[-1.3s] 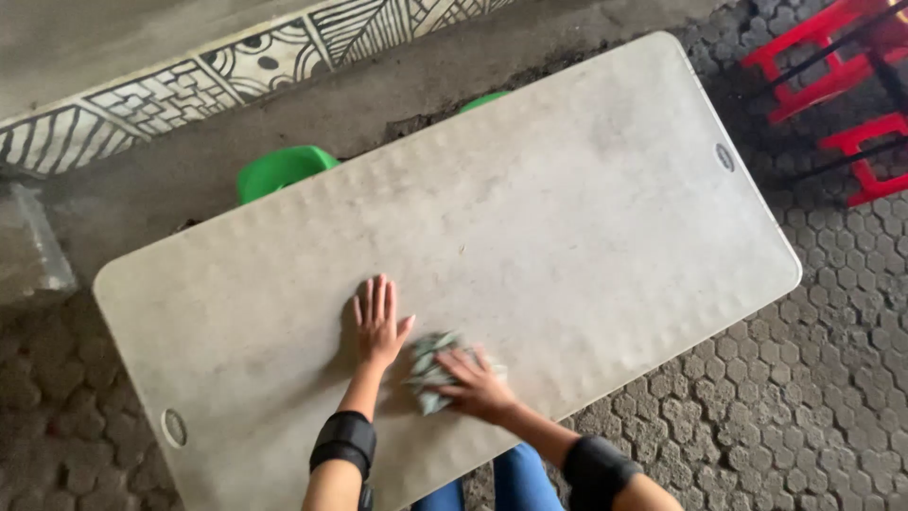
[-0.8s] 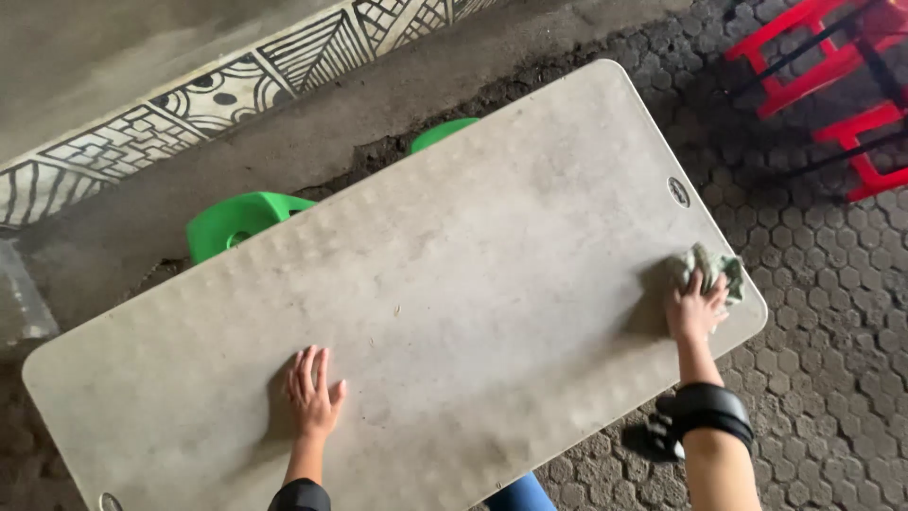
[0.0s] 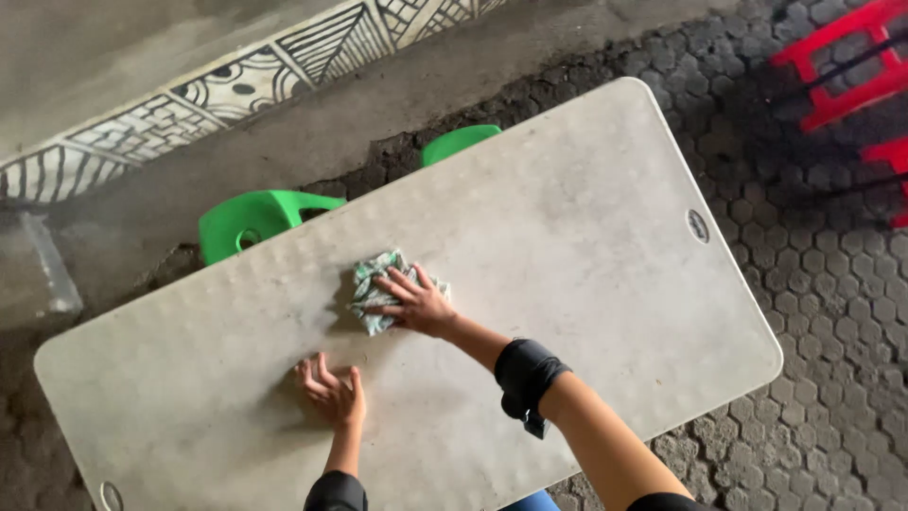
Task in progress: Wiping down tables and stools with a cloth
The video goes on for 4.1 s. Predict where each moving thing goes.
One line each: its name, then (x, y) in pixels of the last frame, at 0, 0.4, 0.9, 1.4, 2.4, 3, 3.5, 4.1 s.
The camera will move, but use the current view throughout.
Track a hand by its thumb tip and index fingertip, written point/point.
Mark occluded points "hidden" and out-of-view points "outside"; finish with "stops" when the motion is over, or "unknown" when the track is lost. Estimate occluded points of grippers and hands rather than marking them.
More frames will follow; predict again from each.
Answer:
green and white cloth: (389, 291) (399, 204) (413, 351) (432, 474) (470, 266) (349, 505) (254, 402) (484, 391)
left hand: (355, 366)/(319, 352) (353, 375)/(316, 362) (353, 376)/(326, 358) (377, 400)/(371, 367) (466, 442)/(434, 398) outside/(227, 510) outside (411, 415)/(385, 387)
right hand: (388, 330)/(364, 307) (393, 245)/(373, 215) (413, 390)/(384, 370) outside/(413, 507) (453, 303)/(446, 266) outside (253, 449)/(220, 427) (467, 428)/(455, 401)

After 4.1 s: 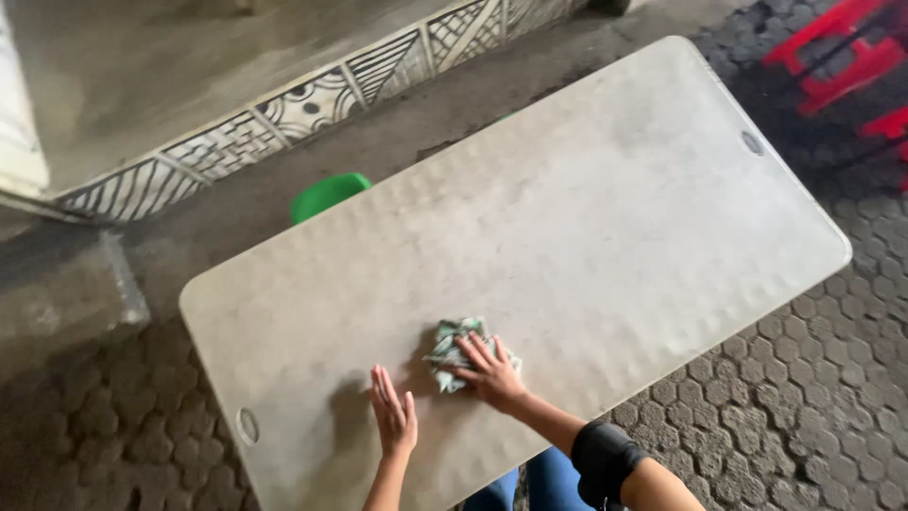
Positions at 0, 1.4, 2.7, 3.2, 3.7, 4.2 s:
green and white cloth: (464, 353) (622, 186) (477, 417) (464, 378) (399, 341) (428, 400)
left hand: (406, 391)/(377, 370) (429, 354)/(409, 333) outside/(359, 487) (315, 501)/(312, 476) (236, 503)/(240, 478) outside
right hand: (458, 393)/(439, 366) (591, 201)/(605, 178) (461, 464)/(455, 421) (451, 421)/(444, 382) (382, 381)/(384, 342) (404, 433)/(413, 389)

